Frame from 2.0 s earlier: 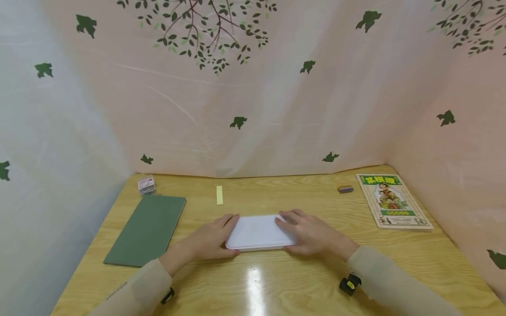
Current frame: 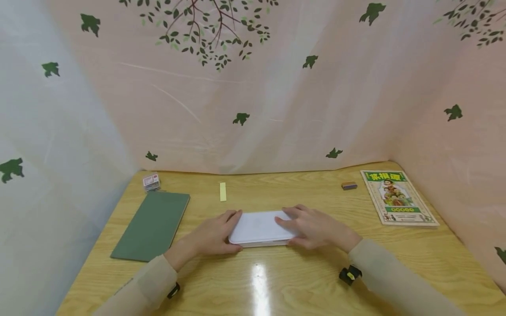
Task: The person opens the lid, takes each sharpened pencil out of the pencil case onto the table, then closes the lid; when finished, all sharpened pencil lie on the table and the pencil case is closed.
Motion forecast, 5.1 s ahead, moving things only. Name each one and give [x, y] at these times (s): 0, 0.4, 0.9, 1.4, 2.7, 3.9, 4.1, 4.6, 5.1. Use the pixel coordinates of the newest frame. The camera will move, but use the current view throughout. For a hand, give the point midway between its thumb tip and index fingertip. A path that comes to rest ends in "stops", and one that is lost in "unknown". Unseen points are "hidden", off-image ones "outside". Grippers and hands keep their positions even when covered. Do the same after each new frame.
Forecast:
white plastic pencil case: [263, 228] [264, 228] [265, 227] [267, 227] [265, 221] [266, 217] stops
left hand: [243, 228] [243, 228] [243, 227] [243, 229] [240, 221] [236, 216] stops
right hand: [282, 230] [282, 230] [281, 228] [283, 223] [286, 199] [292, 187] [292, 185] [296, 184] [301, 195]

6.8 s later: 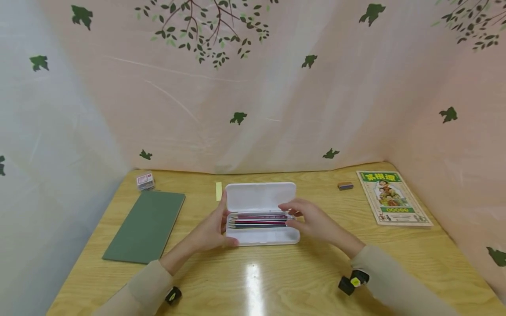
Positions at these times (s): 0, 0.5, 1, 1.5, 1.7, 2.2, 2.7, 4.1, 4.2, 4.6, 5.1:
red striped pencil: hidden hidden hidden hidden [261, 220] [261, 220] [261, 220] [262, 219] [264, 219] [273, 218] [303, 200]
right hand: [284, 214] [276, 221] [275, 223] [274, 223] [274, 223] [274, 222] [274, 223] [281, 220] [283, 221] [292, 219] [317, 202]

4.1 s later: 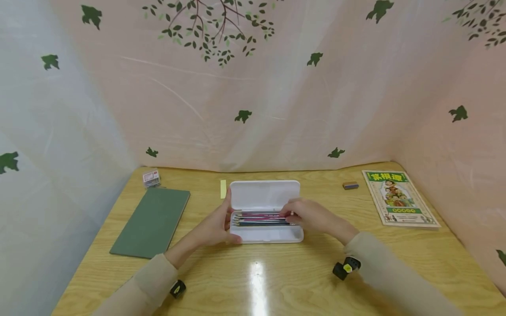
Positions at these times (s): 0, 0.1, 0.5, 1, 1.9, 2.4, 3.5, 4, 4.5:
red striped pencil: [266, 217] [267, 217] [277, 216] [307, 199] [334, 200] stops
right hand: [285, 219] [287, 220] [296, 217] [322, 201] [345, 202] [344, 203] [343, 204] [344, 203] [345, 201]

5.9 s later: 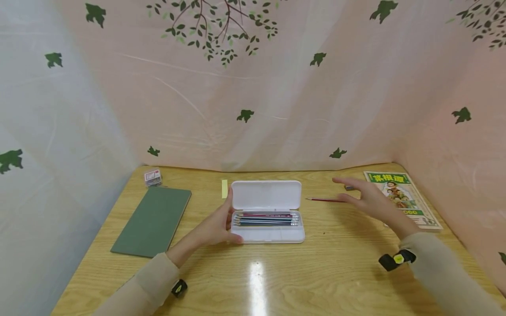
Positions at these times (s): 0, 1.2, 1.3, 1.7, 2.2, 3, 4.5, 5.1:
right hand: [336, 188] [282, 217] [281, 218] stops

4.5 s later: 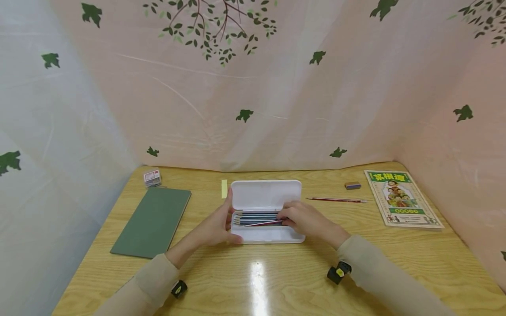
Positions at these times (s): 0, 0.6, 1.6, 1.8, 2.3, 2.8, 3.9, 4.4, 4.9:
red striped pencil: [267, 222] [267, 222] [267, 219] [268, 218] [272, 215] [291, 212] [332, 205] [339, 205] [338, 205]
right hand: [281, 222] [280, 222] [284, 221] [286, 220] [293, 218] [306, 212] [344, 207] [350, 207] [349, 207]

